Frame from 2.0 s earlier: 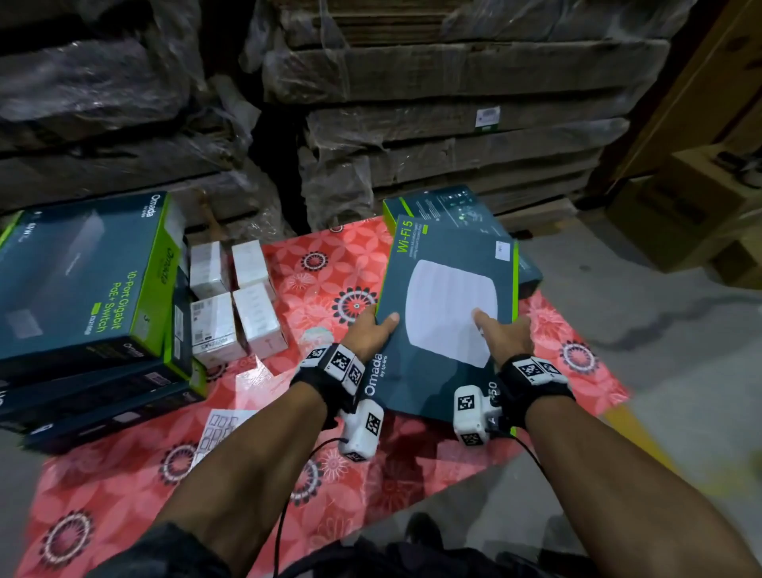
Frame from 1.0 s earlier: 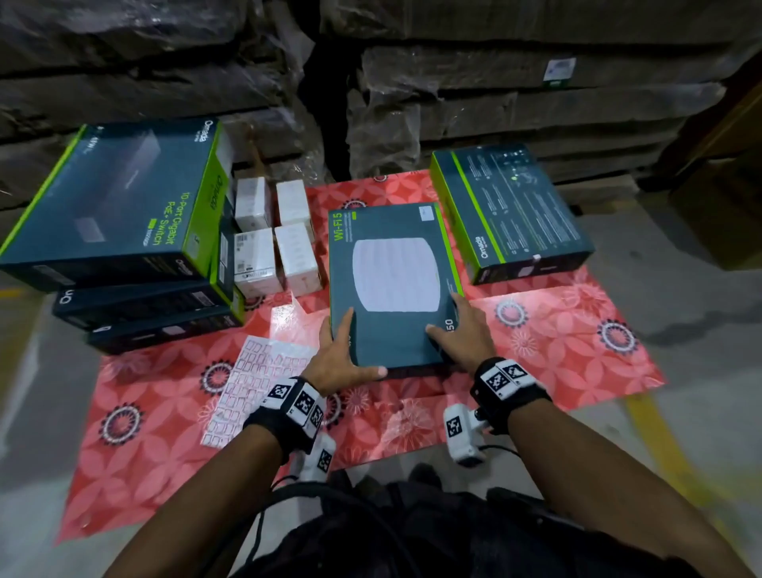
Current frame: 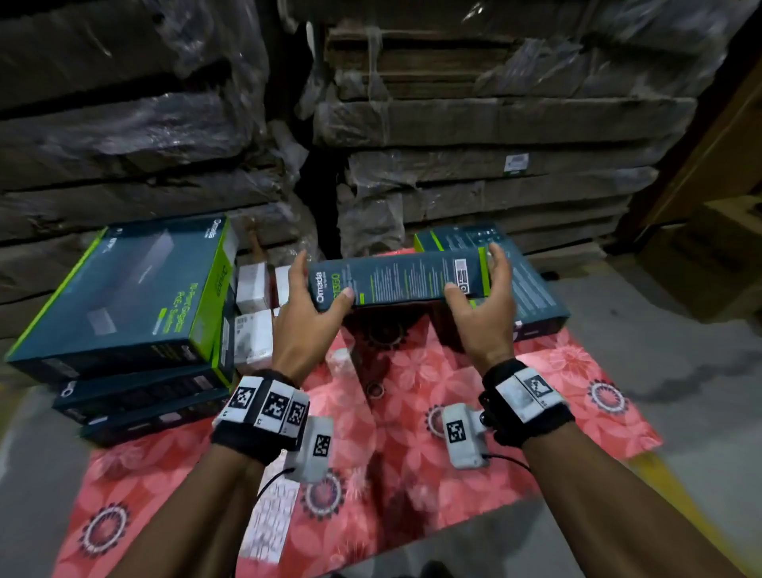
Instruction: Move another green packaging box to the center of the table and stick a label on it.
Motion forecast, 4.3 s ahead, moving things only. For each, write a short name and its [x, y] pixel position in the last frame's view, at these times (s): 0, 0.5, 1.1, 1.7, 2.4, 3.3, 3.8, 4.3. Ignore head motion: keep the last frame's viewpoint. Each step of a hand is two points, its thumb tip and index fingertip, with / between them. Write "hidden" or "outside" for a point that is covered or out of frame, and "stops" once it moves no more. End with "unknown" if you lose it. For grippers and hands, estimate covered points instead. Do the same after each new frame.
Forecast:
dark green Wi-Fi box: [399, 284] [412, 289] [410, 290] [401, 280] [379, 326] [386, 297] [385, 306] [382, 320]
left hand: [354, 290]/[307, 249] [350, 276]/[333, 234] [372, 295]/[330, 253] [362, 294]/[328, 279] [364, 371]/[346, 346] [367, 306]/[342, 297] [372, 339]/[346, 325] [355, 382]/[344, 365]
right hand: [449, 283]/[489, 247] [469, 253]/[498, 224] [448, 281]/[489, 256] [433, 303]/[464, 284] [420, 367]/[432, 338] [421, 301]/[446, 283] [419, 334]/[438, 317] [406, 362]/[410, 348]

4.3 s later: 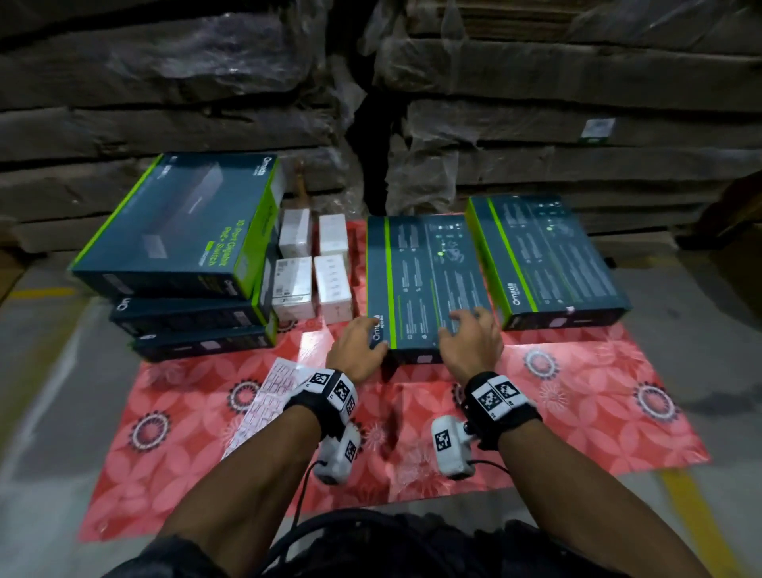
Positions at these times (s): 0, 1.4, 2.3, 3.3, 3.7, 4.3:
white sheet of labels: [272, 403] [290, 434] [297, 435] [285, 391] stops
small white label: hidden hidden [373, 303] [427, 322] [449, 329] hidden
left hand: [388, 342]/[379, 323] [299, 401]/[300, 374] [328, 358]/[330, 339] [413, 344]/[410, 330] [417, 338]/[413, 332] [417, 338]/[414, 331]
right hand: [443, 331]/[449, 317] [312, 381]/[313, 387] [371, 304]/[374, 311] [464, 313]/[476, 306] [446, 328]/[448, 331] [441, 336]/[441, 346]

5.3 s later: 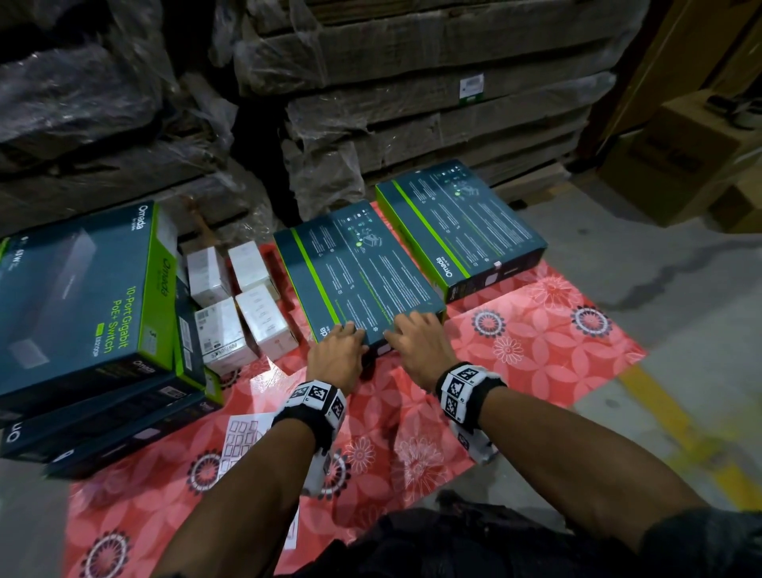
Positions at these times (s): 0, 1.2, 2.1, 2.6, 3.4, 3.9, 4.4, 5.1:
right hand: [398, 346]/[395, 350] [376, 332]/[393, 345] [399, 319]/[412, 325] [392, 329]/[398, 315] [387, 335]/[398, 315] [386, 338]/[399, 315] [383, 338]/[400, 317] [386, 342]/[398, 309]

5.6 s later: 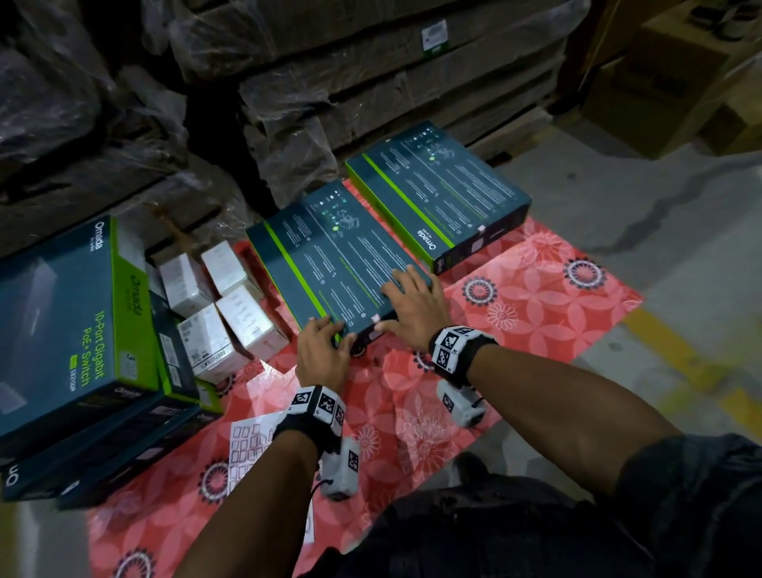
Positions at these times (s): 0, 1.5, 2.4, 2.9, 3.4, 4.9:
left hand: [351, 334]/[339, 322] [350, 332]/[339, 322] [352, 334]/[324, 315] stops
right hand: [373, 324]/[385, 292] [372, 321]/[384, 293] [366, 306]/[378, 279] [370, 308]/[378, 272] [371, 309]/[377, 279] [372, 321]/[382, 292]

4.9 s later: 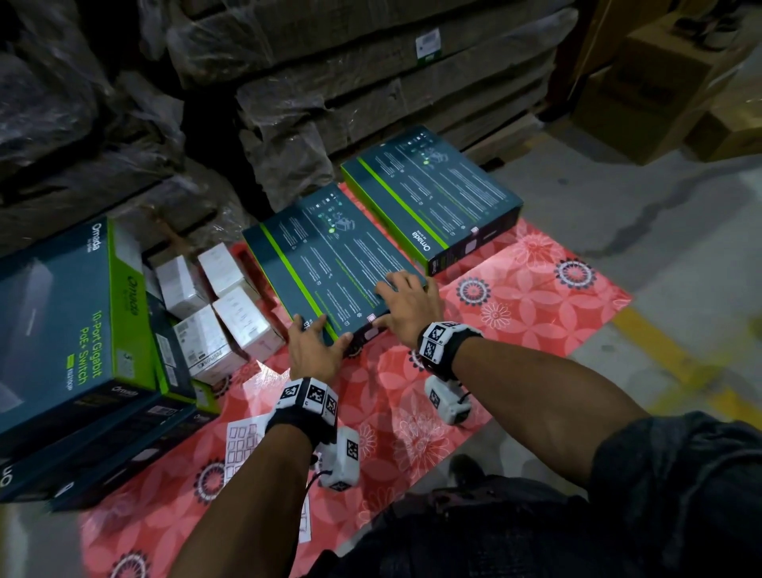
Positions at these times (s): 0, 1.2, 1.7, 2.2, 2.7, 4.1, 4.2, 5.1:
dark green Wi-Fi box: [329, 265] [374, 309] [371, 309] [341, 269] [340, 247] [363, 227] [356, 229] [348, 258]
left hand: [348, 333]/[319, 315] [349, 348]/[332, 358] [349, 313]/[337, 338] [313, 275]/[274, 288] [284, 252]/[264, 239] [335, 267]/[354, 275] [330, 268]/[349, 276] [315, 285]/[310, 280]
right hand: [368, 321]/[378, 292] [447, 313]/[468, 302] [404, 291]/[428, 295] [371, 277]/[408, 261] [379, 232]/[407, 191] [421, 272]/[422, 253] [449, 242]/[429, 225] [384, 254]/[385, 256]

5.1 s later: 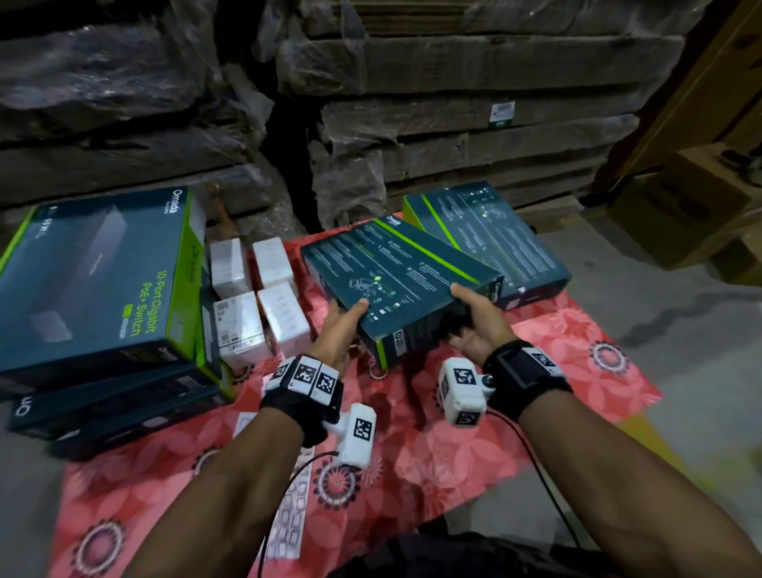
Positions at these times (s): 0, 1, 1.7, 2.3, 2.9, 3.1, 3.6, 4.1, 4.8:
dark green Wi-Fi box: [399, 284] [373, 302] [381, 318] [380, 305] [377, 311] stops
white sheet of labels: [286, 501] [286, 501] [286, 501] [286, 501] [286, 501] [286, 501] [253, 502] [256, 500] [271, 501]
left hand: [366, 302]/[360, 295] [349, 348]/[340, 345] [362, 351]/[323, 337] [323, 348]/[322, 354] [224, 431]/[232, 422] [249, 439]/[251, 413] [263, 452]/[262, 418] [266, 453]/[261, 416] [318, 402]/[318, 364]
right hand: [443, 290]/[442, 292] [430, 327]/[445, 323] [409, 335]/[448, 312] [384, 322]/[394, 300] [279, 406]/[270, 402] [287, 420]/[279, 416] [278, 425]/[283, 425] [285, 426]/[281, 432] [399, 362]/[401, 337]

